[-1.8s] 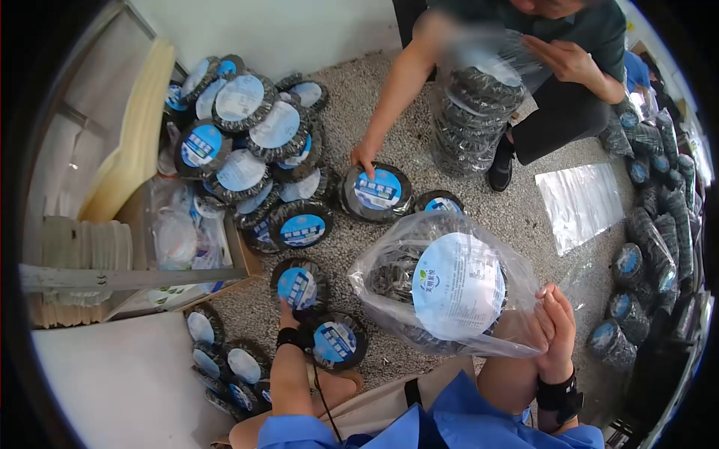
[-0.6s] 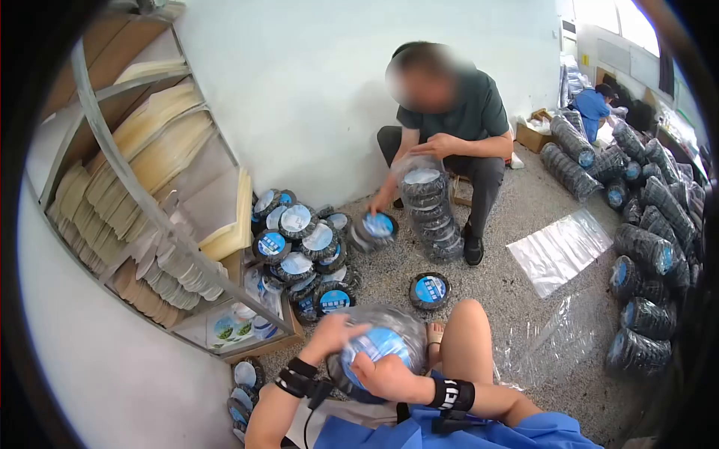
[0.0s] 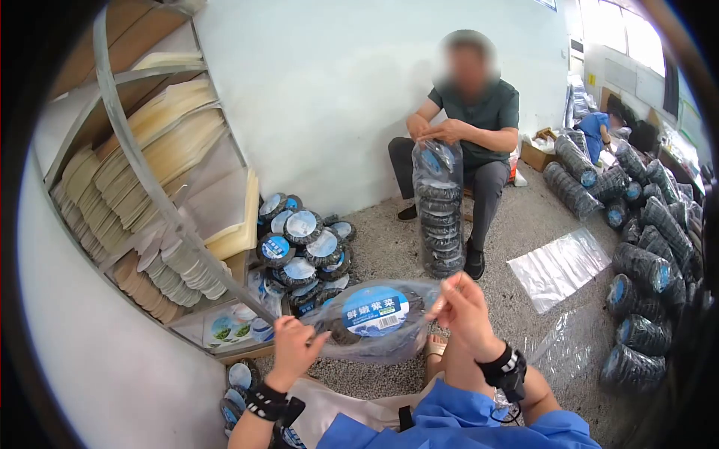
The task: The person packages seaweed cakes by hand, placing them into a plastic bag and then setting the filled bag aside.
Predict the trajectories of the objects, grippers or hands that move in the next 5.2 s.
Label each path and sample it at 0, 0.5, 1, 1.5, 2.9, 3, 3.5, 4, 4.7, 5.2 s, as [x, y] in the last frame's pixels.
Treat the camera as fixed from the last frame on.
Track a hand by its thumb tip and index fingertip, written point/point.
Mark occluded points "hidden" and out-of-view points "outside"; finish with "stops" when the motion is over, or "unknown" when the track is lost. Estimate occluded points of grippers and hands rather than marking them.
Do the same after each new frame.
clear plastic bag of seaweed cakes: [371, 323] [370, 369] [368, 369] [371, 363] [376, 372] [380, 370] [386, 374] [382, 367] [384, 366] [391, 368]
stack of round seaweed cakes with blue labels: [374, 312] [365, 352] [360, 360] [375, 356] hidden hidden hidden hidden hidden hidden
left hand: [329, 338]/[313, 337] [350, 386]/[322, 387] [352, 401]/[321, 382] [327, 350]/[338, 353] [368, 321]/[364, 317] [363, 324]/[361, 319] [364, 354]/[356, 330] [351, 347]/[342, 350] [360, 336]/[361, 337] [372, 350]/[367, 330]
right hand: [448, 284]/[445, 292] [386, 371]/[369, 337] [376, 379]/[356, 353] [382, 369]/[372, 356] [354, 359]/[347, 345] [358, 355]/[354, 353] [368, 350]/[369, 348] [396, 370]/[399, 367] [367, 356]/[363, 353] [379, 340]/[379, 337]

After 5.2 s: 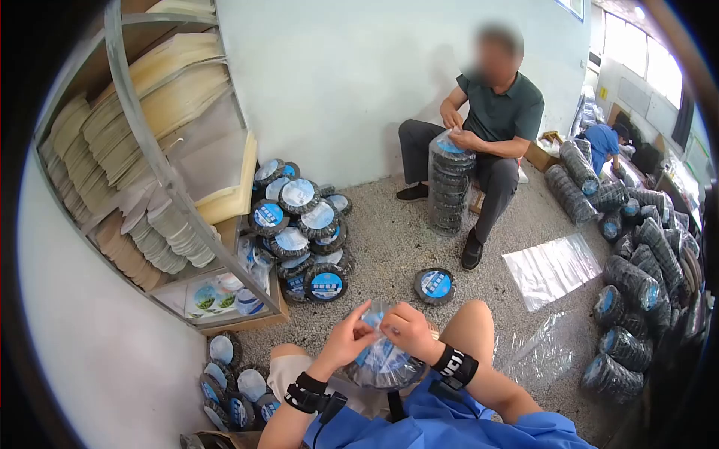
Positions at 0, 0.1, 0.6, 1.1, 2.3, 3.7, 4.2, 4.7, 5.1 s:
clear plastic bag of seaweed cakes: [384, 354] [380, 358] [377, 321] [634, 194] [576, 236] stops
clear plastic bag: [541, 346] [541, 346] [541, 346] [541, 346] [532, 340] [279, 293] [286, 287] [292, 281] [315, 272]
round seaweed cake with pale label: [224, 349] [224, 349] [224, 349] [224, 349] [224, 349] [224, 349] [271, 345] [322, 337] hidden
left hand: [376, 336]/[372, 314] [369, 325]/[369, 321] [345, 319]/[343, 317] [370, 333]/[364, 331] [245, 375]/[248, 377] [255, 370]/[241, 355] unknown
right hand: [384, 326]/[386, 322] [387, 335]/[389, 331] [422, 283]/[424, 275] [618, 262]/[621, 258] [497, 338]/[498, 343] [319, 304]/[317, 303] unknown

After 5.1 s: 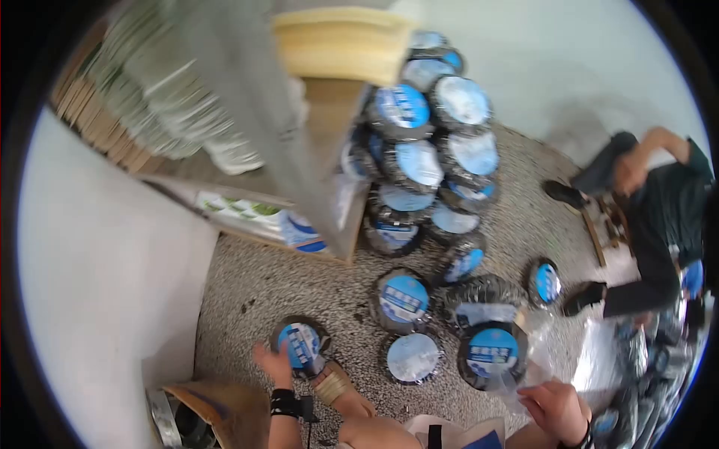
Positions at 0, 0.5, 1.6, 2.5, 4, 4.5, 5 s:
clear plastic bag: [519, 354] [588, 364] [619, 359] [639, 371] [585, 289] [561, 324] [578, 321]
round seaweed cake with blue label: [300, 345] [413, 269] [501, 233] stops
stack of round seaweed cakes with pale labels: [412, 358] [412, 358] [480, 417] [610, 282] [519, 286] [567, 330] [579, 326]
left hand: [291, 344]/[281, 343] [391, 333]/[394, 324] [482, 409]/[477, 394] [572, 319]/[572, 297] [499, 289]/[502, 286] [510, 301]/[508, 302] [556, 303]/[550, 300]
right hand: [527, 397]/[529, 396] [558, 404]/[568, 391] [604, 384]/[605, 381] [602, 355]/[622, 321] [611, 356]/[619, 349] [594, 416]/[597, 404] [589, 337]/[583, 341]

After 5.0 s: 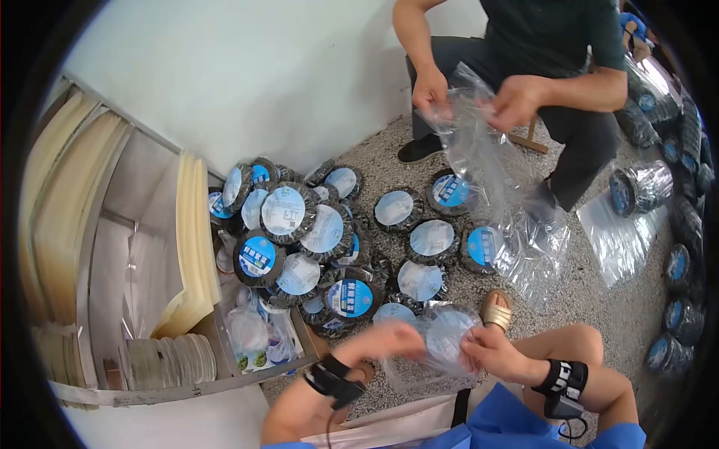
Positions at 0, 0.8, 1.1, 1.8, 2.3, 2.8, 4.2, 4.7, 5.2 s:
clear plastic bag: [433, 342] [426, 331] [443, 350] [437, 326] [416, 314] [446, 336] [435, 294] [447, 305] [453, 339]
stack of round seaweed cakes with pale labels: [449, 337] [432, 321] hidden hidden hidden hidden hidden hidden hidden
stack of round seaweed cakes with pale labels: [285, 211] [337, 228] [429, 366] [451, 321] [412, 301] [458, 336] hidden hidden hidden
stack of round seaweed cakes with pale labels: [298, 276] [298, 276] [298, 276] [298, 276] [307, 291] [340, 299] [432, 289] [448, 298] [456, 331]
stack of round seaweed cakes with blue labels: hidden hidden hidden hidden hidden [420, 283] [386, 268] [389, 334] [350, 350]
left hand: [411, 333]/[412, 329] [314, 244]/[319, 243] [403, 367]/[399, 347] [327, 308]/[329, 312] [304, 306]/[314, 308] [315, 327]/[328, 317] [375, 291]/[377, 291] [368, 327]/[359, 327] [338, 347]/[320, 344]
right hand: [462, 344]/[461, 349] [444, 299]/[440, 305] [465, 319]/[459, 318] [467, 338]/[470, 337] [449, 335]/[449, 333] [475, 313]/[469, 319] [503, 286]/[500, 293] [505, 291]/[498, 296] [511, 311]/[506, 314]

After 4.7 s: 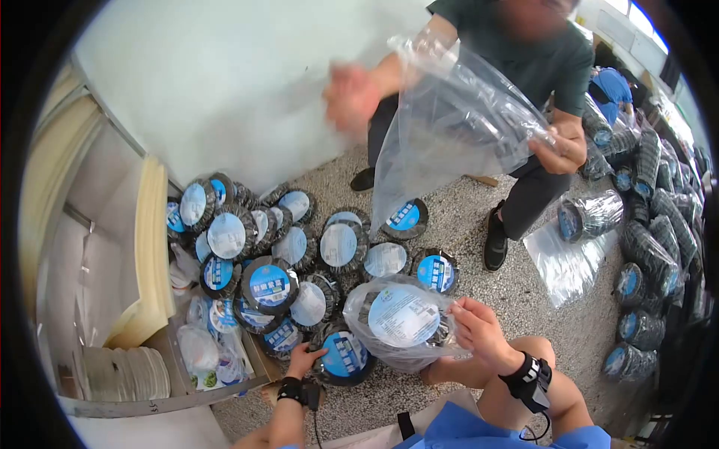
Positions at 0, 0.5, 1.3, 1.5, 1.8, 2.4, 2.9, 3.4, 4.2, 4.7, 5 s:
clear plastic bag: [402, 322] [410, 353] [382, 330] [397, 344] [412, 379] [407, 357] [371, 325] [371, 319] [412, 419] [414, 413] [442, 436]
stack of round seaweed cakes with pale labels: [403, 315] [412, 344] [382, 327] [398, 338] hidden hidden hidden hidden hidden hidden hidden
stack of round seaweed cakes with blue labels: [343, 355] [305, 370] [308, 366] [293, 336] [415, 415] [406, 353] [364, 313] [363, 305] hidden hidden hidden
stack of round seaweed cakes with blue labels: [270, 285] [270, 285] [270, 285] [270, 285] [270, 285] [270, 285] [273, 288] [263, 309] [392, 411] [370, 367] [443, 407]
left hand: [321, 348]/[311, 349] [291, 367]/[274, 365] [301, 362]/[287, 352] [266, 337]/[265, 330] [384, 387]/[371, 370] [368, 365]/[345, 360] [261, 295]/[261, 305] [256, 322]/[250, 338] [356, 417]/[346, 398] [333, 388]/[345, 378] [355, 442]/[338, 432]
right hand: [457, 308]/[450, 313] [463, 325]/[459, 329] [437, 319]/[431, 325] [450, 323]/[443, 326] [423, 370]/[425, 362] [474, 328]/[470, 335] [438, 340]/[444, 337] [434, 341]/[438, 338] [448, 390]/[452, 382] outside [567, 395]/[557, 397]

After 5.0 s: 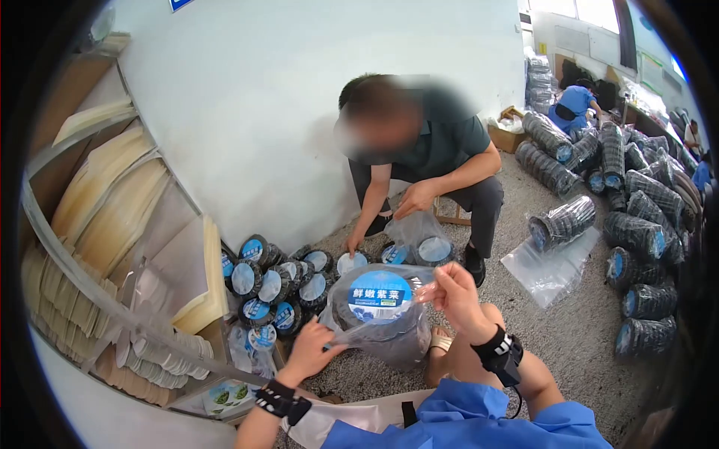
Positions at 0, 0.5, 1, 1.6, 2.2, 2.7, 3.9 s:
clear plastic bag: [380, 314] [367, 338] [370, 367] [380, 353] [374, 345] [377, 359] [374, 364]
stack of round seaweed cakes with blue labels: [379, 297] [359, 344] [371, 356] [378, 346] [375, 342] hidden hidden
left hand: [338, 341]/[329, 338] [343, 393]/[328, 388] [342, 430]/[338, 422] [338, 349]/[348, 349] [321, 332]/[332, 333] [358, 330]/[360, 333] [353, 339]/[351, 337]
right hand: [437, 270]/[436, 276] [411, 300]/[417, 292] [375, 388]/[358, 368] [379, 365]/[366, 347] [392, 303]/[381, 305] [383, 319]/[360, 322] [383, 358]/[384, 352]

